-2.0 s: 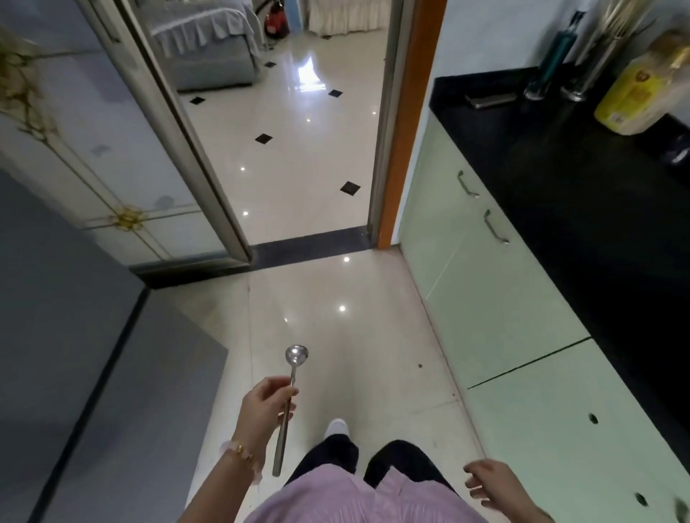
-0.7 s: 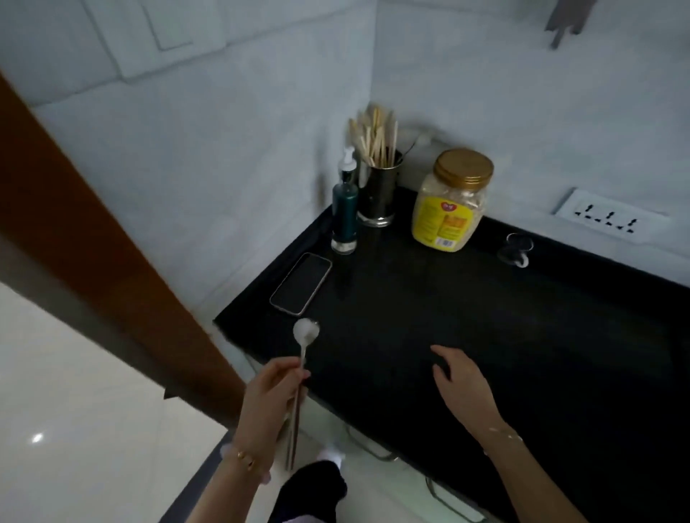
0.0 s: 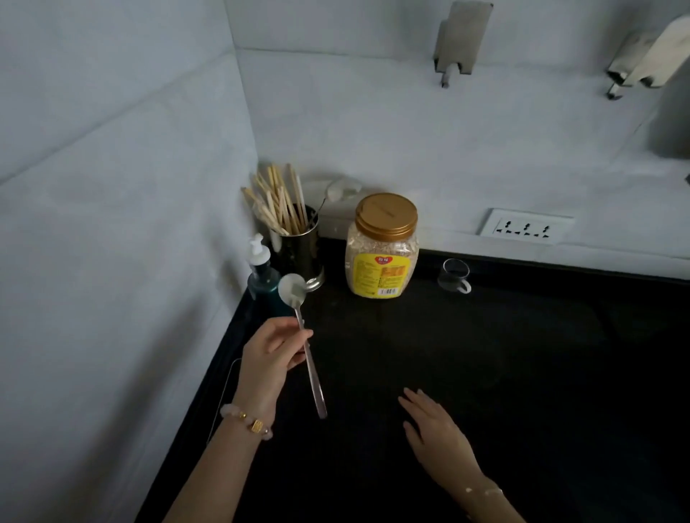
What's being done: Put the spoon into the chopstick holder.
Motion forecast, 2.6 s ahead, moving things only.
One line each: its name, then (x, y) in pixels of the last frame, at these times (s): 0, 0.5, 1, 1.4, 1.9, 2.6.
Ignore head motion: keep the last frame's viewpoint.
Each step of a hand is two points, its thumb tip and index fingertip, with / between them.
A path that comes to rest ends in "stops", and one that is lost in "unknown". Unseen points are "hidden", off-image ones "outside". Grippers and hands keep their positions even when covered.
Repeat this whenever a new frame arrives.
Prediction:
long metal spoon: (306, 345) (298, 178) (286, 182) (303, 193) hidden hidden
left hand: (307, 333)/(309, 325) (293, 173)/(295, 167) (287, 195)/(295, 200) (302, 199)/(300, 205) (310, 211)/(306, 212) (359, 509)/(363, 513)
right hand: (402, 416)/(396, 387) (398, 402)/(389, 373) (399, 404)/(388, 371) (399, 404)/(387, 371) (399, 406)/(387, 372) (435, 436)/(425, 409)

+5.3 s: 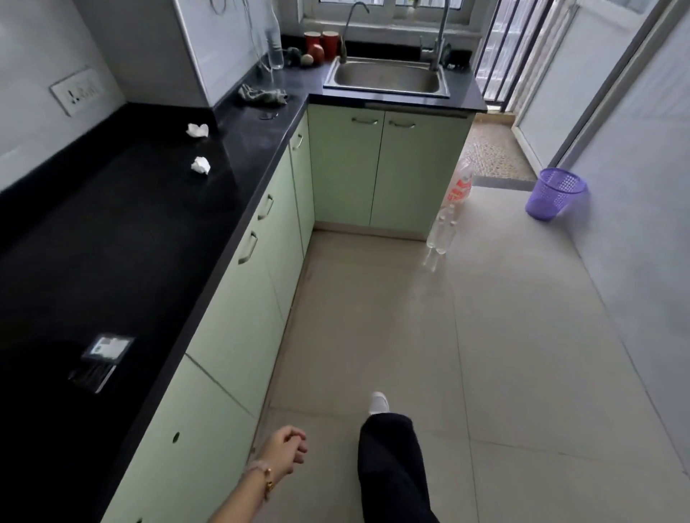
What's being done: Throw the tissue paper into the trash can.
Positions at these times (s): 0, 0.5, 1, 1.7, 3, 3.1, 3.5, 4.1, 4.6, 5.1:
crumpled white tissue: (201, 165) (201, 165) (201, 165) (201, 165) (209, 167) (209, 164) (229, 132) (317, 155) (415, 198) (467, 214)
crumpled white tissue: (197, 130) (197, 130) (197, 130) (197, 130) (221, 112) (226, 110) (270, 112) (403, 168) (493, 267) (546, 296)

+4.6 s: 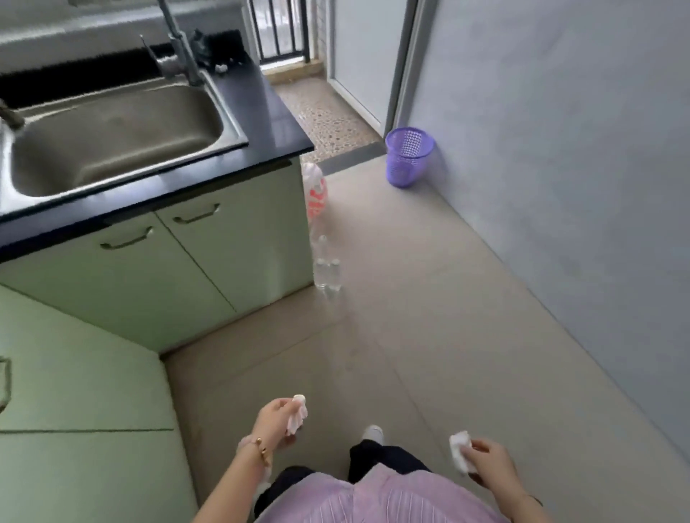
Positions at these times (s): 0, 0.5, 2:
crumpled white tissue: (296, 414) (373, 334) (399, 111)
crumpled white tissue: (461, 451) (518, 407) (473, 83)
left hand: (308, 403)/(305, 415) (372, 338)/(374, 343) (397, 116)/(401, 111)
right hand: (458, 449)/(456, 450) (516, 413)/(513, 416) (474, 84)/(471, 83)

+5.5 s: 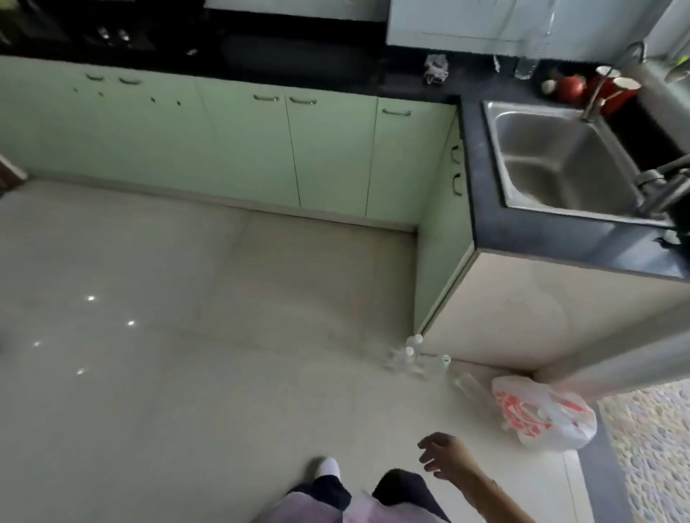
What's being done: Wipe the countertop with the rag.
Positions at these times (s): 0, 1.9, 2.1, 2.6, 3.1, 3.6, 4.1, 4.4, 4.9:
grey cloth rag: (436, 69) (436, 69) (436, 69) (432, 69) (437, 79) (439, 87) (403, 84) (431, 84) (386, 80)

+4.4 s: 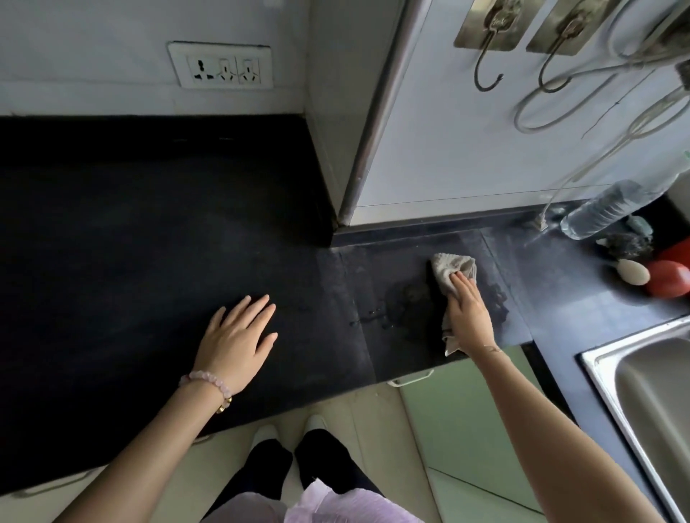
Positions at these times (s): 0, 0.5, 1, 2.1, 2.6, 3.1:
grey cloth rag: (456, 291) (372, 314) (348, 293) (385, 341) (464, 291) (465, 265)
left hand: (268, 343)/(260, 333) (267, 329)/(265, 304) (244, 344)/(243, 320) (235, 342)/(239, 322) (277, 333)/(268, 325) (277, 321)/(278, 292)
right hand: (450, 292)/(449, 273) (378, 328)/(368, 307) (343, 298)/(340, 280) (387, 360)/(379, 334) (456, 287)/(458, 267) (452, 273)/(455, 246)

